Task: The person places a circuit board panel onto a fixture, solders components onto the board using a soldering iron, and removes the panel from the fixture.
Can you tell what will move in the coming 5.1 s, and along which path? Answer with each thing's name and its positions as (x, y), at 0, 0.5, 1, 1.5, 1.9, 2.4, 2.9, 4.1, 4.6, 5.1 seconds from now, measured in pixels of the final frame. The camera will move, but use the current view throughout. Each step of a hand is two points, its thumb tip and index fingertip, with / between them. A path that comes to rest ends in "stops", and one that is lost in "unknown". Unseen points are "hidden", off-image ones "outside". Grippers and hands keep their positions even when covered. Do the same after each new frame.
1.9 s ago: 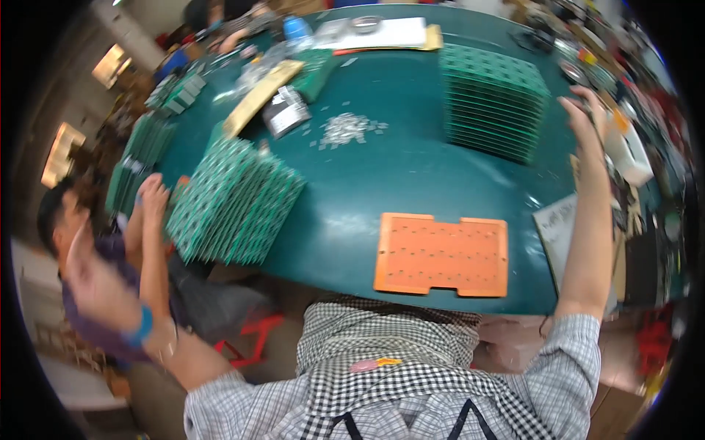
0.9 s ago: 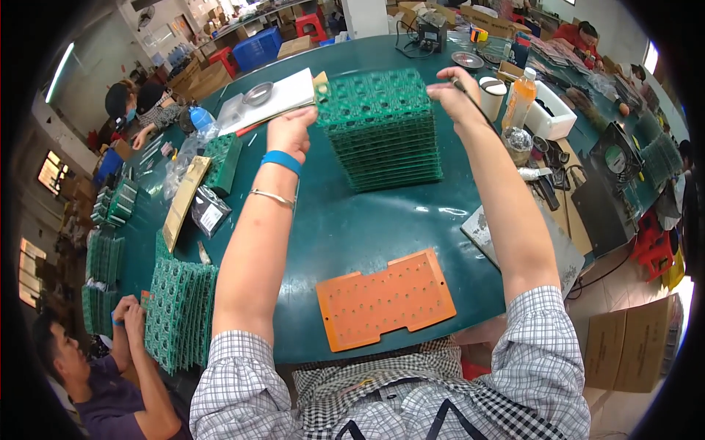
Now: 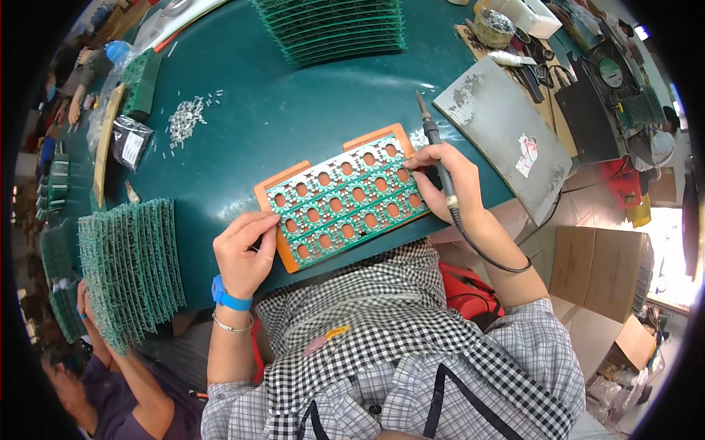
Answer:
soldering iron: (436, 152) (446, 149) (411, 128) (419, 120) (408, 123) (347, 129) (347, 133) (551, 182) (577, 211) (452, 151)
gray metal plate with sticker: (503, 134) (503, 134) (503, 134) (503, 134) (503, 134) (503, 134) (503, 134) (495, 127) (494, 125) (340, 189)
thin solder wire: (260, 252) (265, 229) (271, 208) hidden hidden hidden hidden hidden hidden hidden
left hand: (272, 225)/(277, 215) (274, 224)/(270, 212) (285, 209)/(275, 189) (289, 210)/(279, 189) (291, 209)/(280, 187) (300, 197)/(291, 176) (282, 205)/(273, 184) (266, 235)/(261, 219) (224, 220)/(241, 214) (253, 219)/(242, 194)
right hand: (420, 170)/(421, 158) (416, 171)/(424, 148) (398, 160)/(395, 127) (410, 151)/(400, 116) (404, 149)/(392, 120) (361, 166)/(342, 140) (353, 167)/(344, 143) (541, 168)/(564, 170) (563, 184)/(578, 184) (425, 163)/(441, 151)

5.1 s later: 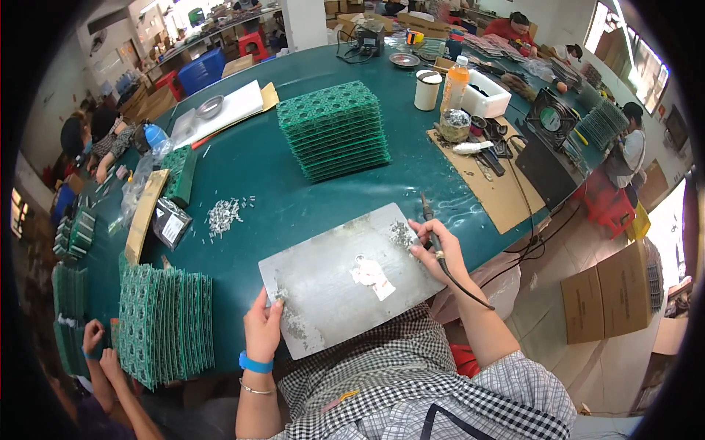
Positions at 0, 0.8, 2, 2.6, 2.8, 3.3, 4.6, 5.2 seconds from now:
soldering iron: (433, 234) (472, 232) (376, 297) (357, 298) (355, 302) (359, 296) (383, 268) (478, 146)
gray metal plate with sticker: (350, 277) (369, 280) (457, 210) stops
left hand: (280, 301)/(270, 282) (285, 306)/(280, 281) (287, 294)/(284, 295) (297, 293)/(294, 293) (298, 296)/(294, 295) (289, 299)/(286, 299) (289, 297)/(287, 294) (294, 300)/(291, 300)
right hand: (414, 248)/(424, 236) (455, 246)/(466, 227) (377, 308)/(372, 283) (355, 306)/(349, 286) (355, 310)/(351, 291) (359, 304)/(356, 286) (386, 274)/(389, 256) (471, 138)/(479, 128)

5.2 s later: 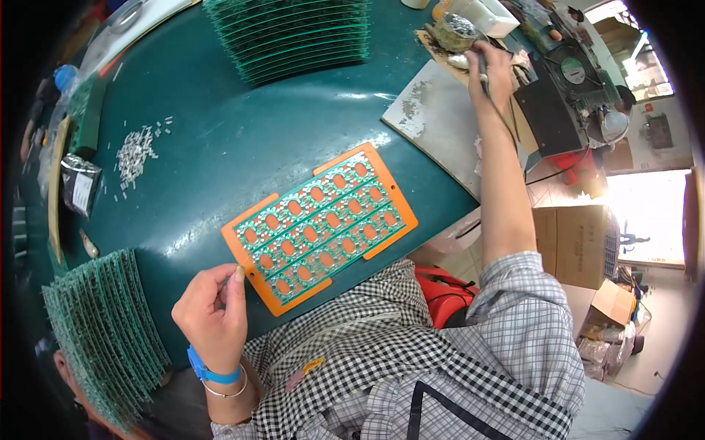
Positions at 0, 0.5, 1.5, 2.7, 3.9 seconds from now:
soldering iron: (481, 64) (365, 239) (326, 254) (340, 248) (348, 237)
thin solder wire: (229, 279) (231, 263) (246, 237) (261, 236) (268, 222)
left hand: (235, 272)/(230, 273) (237, 258)/(232, 259) (240, 248)/(235, 251) (253, 243)/(251, 241) (263, 235)/(259, 230)
right hand: (475, 52)/(487, 43) (371, 244)/(376, 220) (322, 260)/(322, 241) (338, 254)/(339, 235) (344, 241)/(347, 219)

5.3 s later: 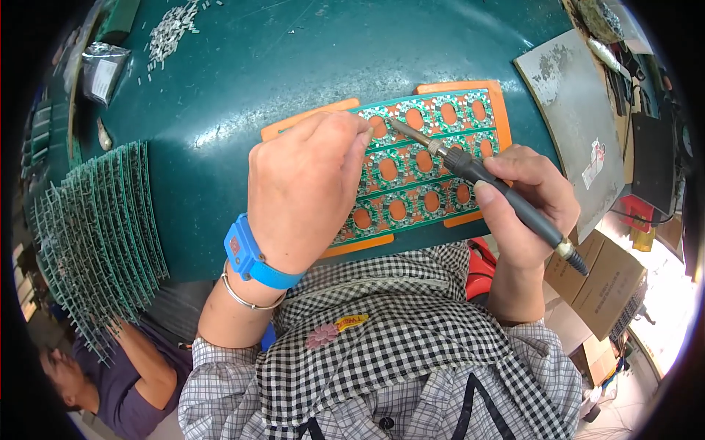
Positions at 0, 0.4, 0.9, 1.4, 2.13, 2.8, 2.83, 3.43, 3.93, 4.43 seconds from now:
soldering iron: (488, 185) (508, 188) (507, 195) (517, 179) (528, 180) (542, 174) (542, 174) (556, 178) (546, 177) (559, 169)
thin solder wire: (378, 125) (398, 143) (409, 139) (411, 115) (430, 122) (443, 108) (442, 108) (431, 125) (455, 118) (475, 105)
left hand: (365, 136)/(358, 130) (372, 149)/(374, 138) (389, 152)/(385, 146) (392, 121)/(392, 116) (413, 125)/(417, 122) (427, 111)/(428, 106) (426, 110)/(427, 105) (432, 118)/(433, 113) (441, 116)/(439, 114) (459, 112)/(453, 108)
right hand: (478, 186)/(494, 164) (504, 191)/(520, 171) (502, 196)/(517, 177) (510, 175)/(520, 158) (522, 179)/(531, 163) (538, 172)/(547, 157) (535, 170)/(544, 157) (555, 181)/(566, 166) (540, 175)/(549, 158) (557, 173)/(567, 157)

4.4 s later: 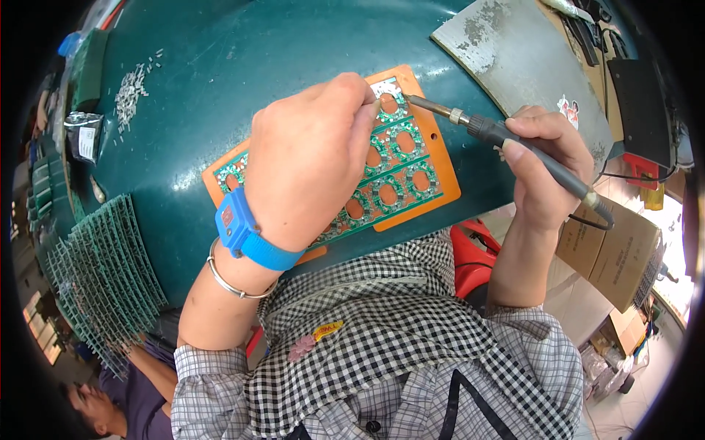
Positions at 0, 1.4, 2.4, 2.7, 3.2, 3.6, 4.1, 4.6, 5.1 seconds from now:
soldering iron: (509, 143) (339, 276) (348, 254) (343, 258) (362, 257) (390, 240) (383, 237) (396, 239) (400, 243)
thin solder wire: (386, 99) (243, 233) (258, 213) (264, 214) (278, 212) (272, 213) (278, 197) (289, 204) (306, 196)
left hand: (370, 112)/(360, 110) (229, 241)/(223, 242) (250, 224)/(242, 227) (253, 224)/(246, 220) (269, 217)/(263, 213) (262, 223)/(255, 218) (269, 208)/(263, 204) (275, 217)/(272, 210) (293, 205)/(291, 201)
right hand: (508, 148)/(514, 126) (337, 282)/(332, 270) (350, 261)/(350, 245) (345, 265)/(344, 249) (365, 264)/(365, 251) (397, 251)/(407, 226) (383, 242)/(384, 226) (395, 244)/(400, 225) (402, 247)/(408, 229)

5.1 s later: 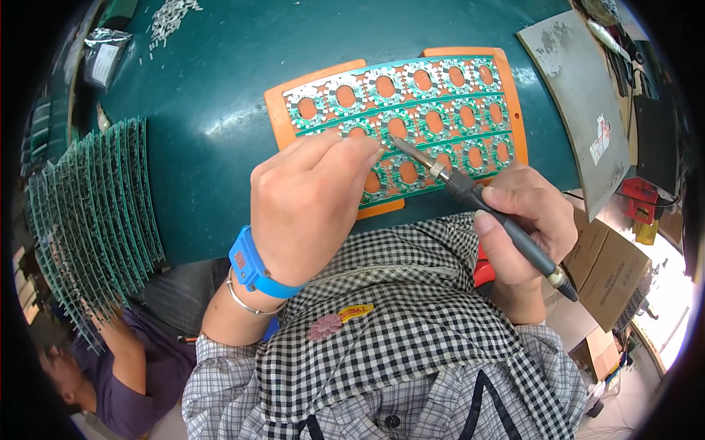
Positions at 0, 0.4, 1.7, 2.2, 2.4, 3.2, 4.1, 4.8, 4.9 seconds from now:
soldering iron: (483, 209) (511, 195) (531, 192) (527, 184) (528, 184) (557, 188) stops
thin solder wire: (387, 145) (396, 133) (406, 150) (432, 117) (434, 119) (451, 139) (472, 120) stops
left hand: (365, 154)/(368, 147) (376, 148)/(372, 142) (396, 151)/(396, 150) (418, 127)/(414, 122) (419, 129)/(418, 124) (435, 150)/(436, 141) (459, 125)/(460, 120) (452, 122)/(456, 119) (460, 130)/(458, 126)
right hand: (482, 214)/(495, 195) (510, 200)/(523, 177) (526, 199)/(541, 179) (524, 185)/(533, 166) (526, 186)/(536, 166) (560, 198)/(569, 180) (554, 184)/(564, 167) (553, 187)/(562, 172) (553, 189)/(562, 173)

